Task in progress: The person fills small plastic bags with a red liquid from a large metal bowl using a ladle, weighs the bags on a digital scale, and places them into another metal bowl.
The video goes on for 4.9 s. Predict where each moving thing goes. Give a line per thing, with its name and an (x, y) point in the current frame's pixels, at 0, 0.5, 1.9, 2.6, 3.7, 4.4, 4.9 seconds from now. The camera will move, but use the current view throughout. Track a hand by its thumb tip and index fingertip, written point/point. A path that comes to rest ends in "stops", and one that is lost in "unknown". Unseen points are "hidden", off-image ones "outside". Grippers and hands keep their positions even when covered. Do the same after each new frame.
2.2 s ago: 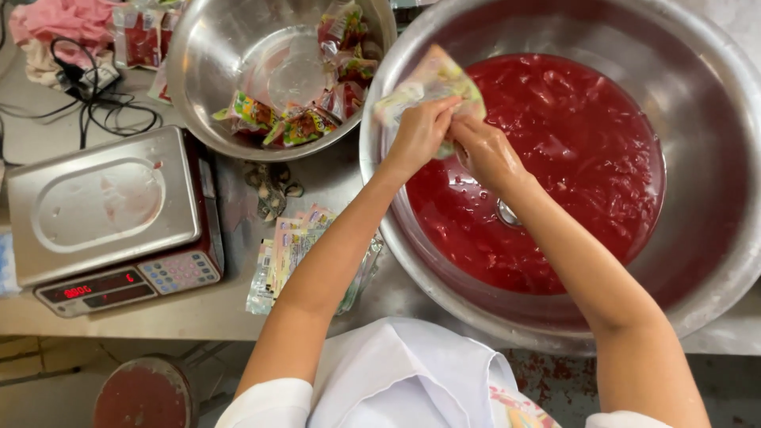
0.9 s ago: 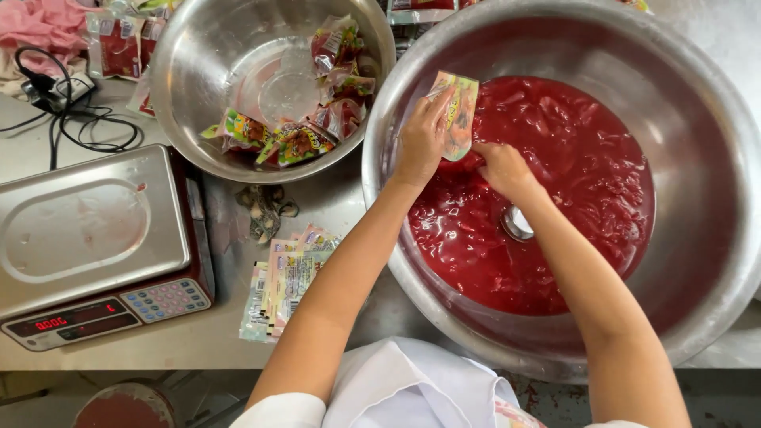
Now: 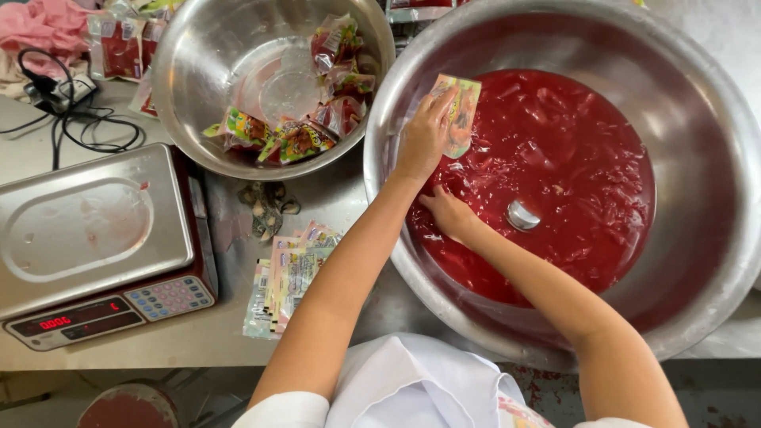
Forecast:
printed plastic pouch: (457, 115) (459, 118) (430, 125) (80, 210) (143, 171) (508, 180) (327, 121)
left hand: (446, 114)/(459, 84) (448, 113)/(456, 89) (395, 93)/(405, 85) (107, 183)/(72, 166) (105, 147)/(107, 136) (510, 137)/(492, 162) (296, 86)/(313, 84)
right hand: (438, 210)/(424, 201) (494, 189)/(481, 168) (502, 150)/(486, 160) (468, 192)/(455, 174) (472, 168)/(464, 153) (540, 171)/(529, 150) (567, 220)/(562, 203)

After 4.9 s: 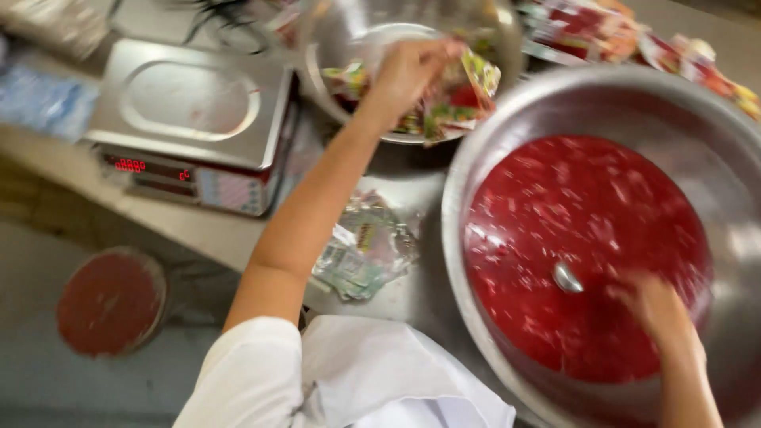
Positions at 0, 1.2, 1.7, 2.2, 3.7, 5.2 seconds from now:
printed plastic pouch: (461, 93) (181, 97) (185, 99) (190, 102) (297, 55) (332, 23)
small round metal scoop cup: (567, 278) hidden (549, 214) (535, 216) stops
left hand: (456, 49)/(467, 56) (213, 85)/(183, 53) (210, 83)/(189, 60) (170, 82)/(180, 70) (275, 16)/(284, 4) outside

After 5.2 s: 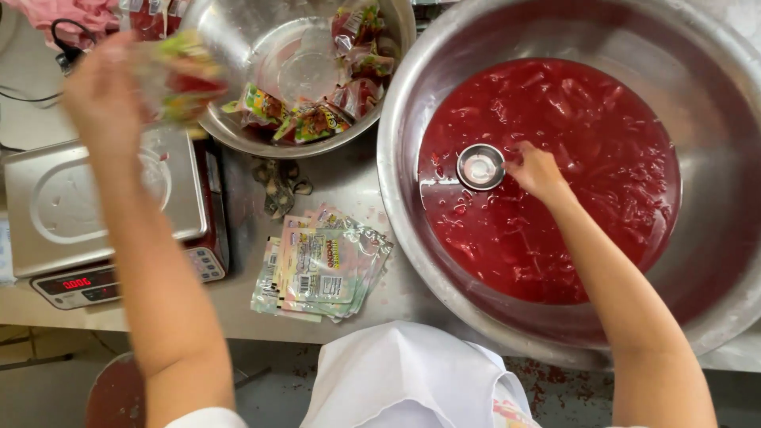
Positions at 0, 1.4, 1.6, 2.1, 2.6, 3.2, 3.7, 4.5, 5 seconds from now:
printed plastic pouch: (181, 81) (109, 180) (122, 184) (321, 90) (463, 138) (435, 132) (442, 131) (448, 137) (471, 153)
small round metal scoop cup: (480, 166) (514, 182) (488, 157) (504, 157) (545, 152) (481, 160) (481, 161) (513, 142) (519, 107)
left hand: (122, 48)/(136, 37) (127, 161)/(106, 151) (117, 153)/(130, 163) (293, 41)/(311, 39) (462, 98)/(467, 103) (427, 91)/(431, 91) (432, 90)/(437, 91) (446, 98)/(449, 105) (471, 122)/(473, 133)
right hand: (505, 163)/(512, 149) (508, 159)/(507, 154) (502, 159)/(503, 157) (525, 159)/(524, 157) (566, 155)/(567, 148) (496, 164)/(499, 157) (497, 165)/(499, 159) (534, 146)/(533, 141) (549, 107)/(546, 100)

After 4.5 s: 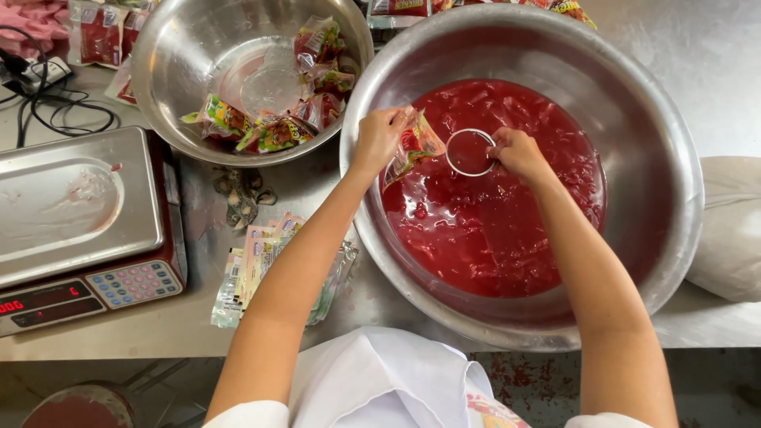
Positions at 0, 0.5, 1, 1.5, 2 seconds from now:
printed plastic pouch: (413, 145) (435, 161) (429, 164) (447, 187) (144, 180)
small round metal scoop cup: (471, 152) (475, 119) (447, 129) (473, 207) (473, 207)
left hand: (410, 109)/(413, 116) (433, 132)/(435, 143) (423, 138)/(423, 152) (461, 146)/(464, 157) (103, 153)/(126, 136)
right hand: (489, 155)/(488, 150) (500, 117)/(497, 111) (481, 137)/(476, 125) (466, 204)/(460, 177) (182, 179)/(176, 171)

